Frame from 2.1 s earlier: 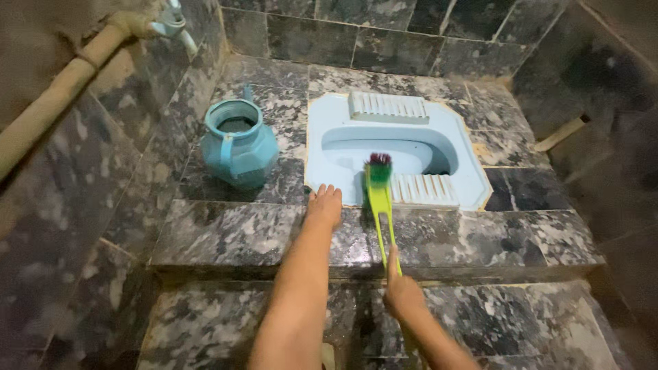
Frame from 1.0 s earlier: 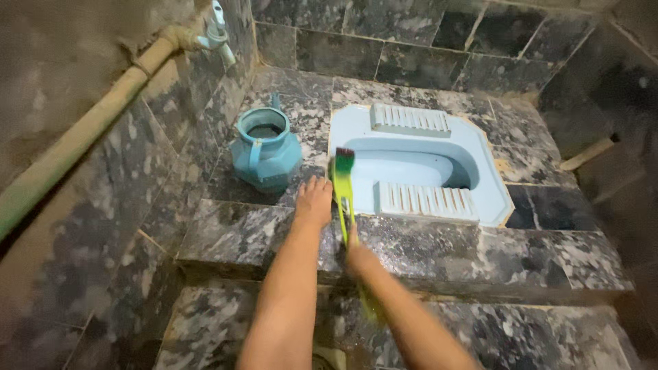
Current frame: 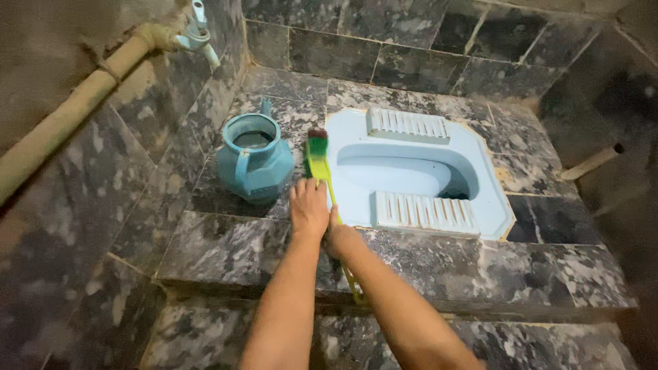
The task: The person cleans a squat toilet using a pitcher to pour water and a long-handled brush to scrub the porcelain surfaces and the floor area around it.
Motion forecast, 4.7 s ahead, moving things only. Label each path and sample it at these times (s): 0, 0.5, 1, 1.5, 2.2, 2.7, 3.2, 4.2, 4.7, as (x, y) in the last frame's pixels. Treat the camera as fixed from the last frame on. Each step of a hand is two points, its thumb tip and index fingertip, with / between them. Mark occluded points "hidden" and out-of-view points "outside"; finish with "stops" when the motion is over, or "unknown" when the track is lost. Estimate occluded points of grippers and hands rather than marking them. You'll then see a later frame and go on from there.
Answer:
lime-green long-handled brush: (330, 200) (373, 231) (385, 231) (515, 269) (553, 266) (493, 263) (469, 251) (466, 265) (479, 262)
left hand: (323, 196)/(323, 187) (336, 201)/(335, 188) (367, 214)/(368, 197) (414, 236)/(421, 217) (437, 225)/(432, 199) (427, 219)/(417, 194) (412, 211)/(401, 188) (413, 212)/(401, 192) (402, 213)/(389, 194)
right hand: (332, 241)/(340, 204) (393, 276)/(389, 237) (387, 259)/(395, 231) (570, 304)/(530, 295) (582, 292)/(553, 270) (520, 281)/(492, 260) (489, 266)/(468, 249) (494, 286)/(467, 258) (514, 283)/(491, 263)

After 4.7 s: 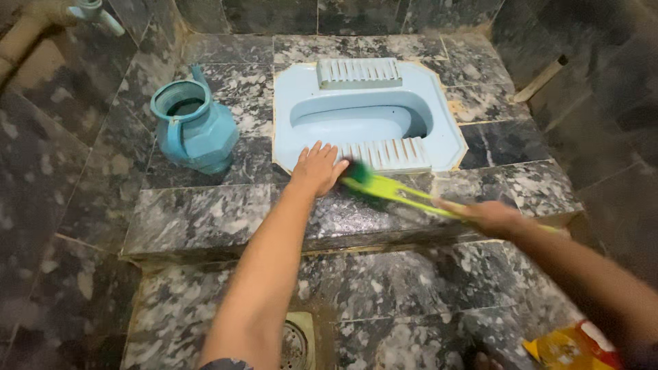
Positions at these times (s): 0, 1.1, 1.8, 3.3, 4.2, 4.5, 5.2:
lime-green long-handled brush: (430, 202) (459, 185) (478, 184) (432, 122) (430, 105) (443, 98) (398, 74)
left hand: (344, 165)/(333, 148) (372, 178)/(378, 155) (384, 168)/(390, 148) (364, 119)/(370, 99) (359, 103)/(367, 82) (353, 99)/(361, 80) (326, 105)/(329, 87)
right hand: (462, 218)/(441, 202) (480, 221)/(471, 184) (501, 222)/(491, 188) (443, 148)/(438, 119) (430, 125)/(436, 102) (434, 129)/(437, 103) (408, 88)/(401, 68)

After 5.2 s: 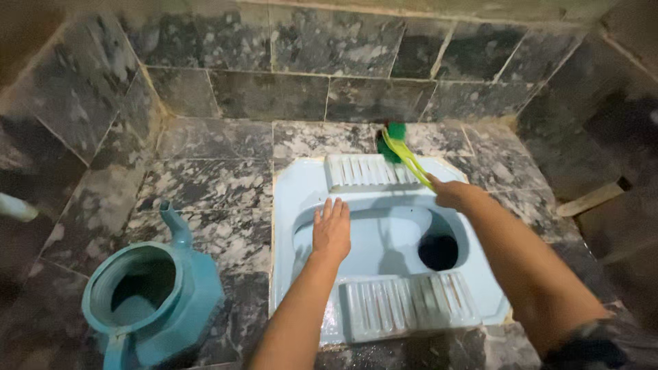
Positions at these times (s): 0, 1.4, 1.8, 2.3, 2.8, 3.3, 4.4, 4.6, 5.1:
lime-green long-handled brush: (427, 181) (404, 171) (432, 178) (329, 180) (367, 186) (348, 212) (289, 273) (262, 281) (226, 324)
left hand: (341, 227)/(344, 203) (339, 206)/(341, 183) (330, 204)/(334, 180) (297, 206)/(300, 181) (288, 205)/(294, 182) (264, 214)/(265, 191) (198, 264)/(173, 195) (188, 230)/(181, 208) (14, 166)/outside
right hand: (440, 201)/(429, 173) (417, 185)/(415, 170) (428, 194)/(450, 171) (333, 199)/(338, 192) (360, 195)/(368, 194) (348, 232)/(365, 231) (291, 314)/(299, 272) (262, 312)/(268, 274) (188, 290)/(182, 231)

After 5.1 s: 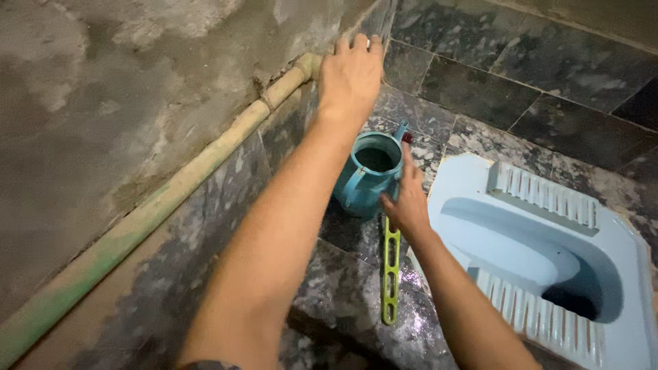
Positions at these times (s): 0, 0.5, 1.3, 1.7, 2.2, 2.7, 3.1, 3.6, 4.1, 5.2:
lime-green long-handled brush: (392, 228) (392, 228) (392, 228) (392, 228) (393, 225) (431, 236) (458, 234) (476, 239) (467, 239) (587, 274)
blue plastic pitcher: (367, 175) (355, 172) (366, 171) (360, 171) (356, 163) stops
left hand: (369, 67)/(370, 44) (377, 56)/(375, 57) (368, 67)/(355, 69) (332, 81)/(312, 60) (370, 187)/(366, 180) (408, 209)/(419, 186) (427, 217)/(437, 199) (436, 223)/(445, 204) (441, 217)/(447, 202) (444, 221)/(455, 206)
right hand: (383, 194)/(405, 153) (360, 177)/(374, 163) (360, 173)/(375, 157) (361, 177)/(374, 156) (387, 239)/(402, 230) (425, 263)/(446, 239) (447, 254)/(471, 235) (467, 259)/(489, 242) (461, 262)/(480, 243) (613, 320)/(606, 281)

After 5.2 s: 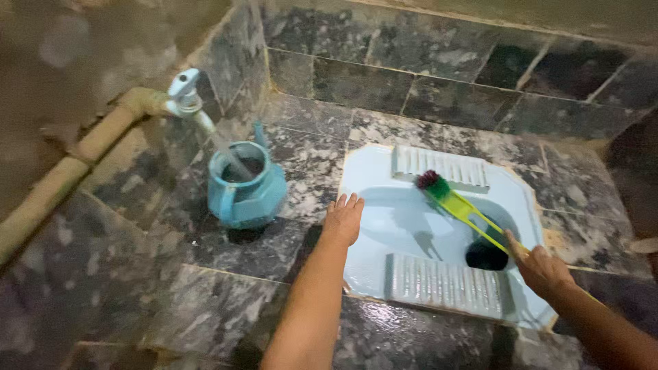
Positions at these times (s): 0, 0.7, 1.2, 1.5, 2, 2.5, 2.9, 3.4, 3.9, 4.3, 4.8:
lime-green long-handled brush: (488, 228) (503, 228) (449, 226) (369, 246) (371, 278) (366, 261) (492, 296) (505, 295) (457, 287) (498, 288) (565, 302)
left hand: (352, 216)/(360, 198) (389, 203)/(394, 188) (379, 209)/(388, 192) (369, 199)/(376, 184) (355, 206)/(361, 188) (361, 208)/(366, 199) (371, 215)/(378, 211) (391, 218)/(394, 215) (392, 225)/(395, 220) (394, 222)/(396, 218) (388, 215)/(392, 211)
right hand: (519, 264)/(505, 230) (523, 244)/(499, 221) (467, 251)/(459, 222) (364, 276)/(382, 251) (358, 283)/(380, 268) (351, 259)/(351, 258) (477, 312)/(474, 280) (531, 332)/(505, 290) (476, 311)/(463, 286) (520, 317)/(493, 284) (583, 330)/(562, 302)

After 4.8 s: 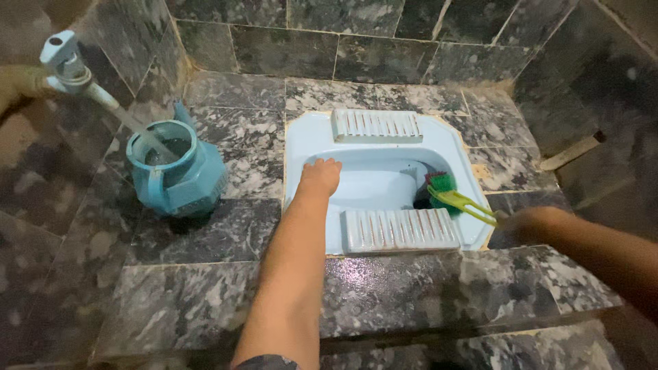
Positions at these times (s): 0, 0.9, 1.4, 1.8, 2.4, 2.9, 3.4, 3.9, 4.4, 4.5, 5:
lime-green long-handled brush: (491, 218) (408, 182) (378, 170) (384, 178) (321, 191) (370, 185) (366, 210) (439, 186) (405, 189) (433, 188) (365, 186)
left hand: (333, 173)/(337, 169) (302, 168)/(311, 159) (297, 171)/(311, 160) (294, 165)/(310, 152) (296, 154)/(312, 142) (342, 162)/(344, 151) (342, 156)/(349, 146) (350, 160)/(353, 154) (337, 158)/(342, 148) (333, 158)/(339, 147) (289, 130)/(294, 113)
right hand: (507, 237)/(490, 218) (382, 178)/(383, 182) (360, 161)/(359, 164) (369, 171)/(366, 174) (308, 191)/(312, 194) (366, 182)/(365, 185) (378, 225)/(360, 204) (418, 208)/(400, 199) (419, 198)/(419, 193) (436, 193)/(438, 193) (369, 191)/(367, 187)

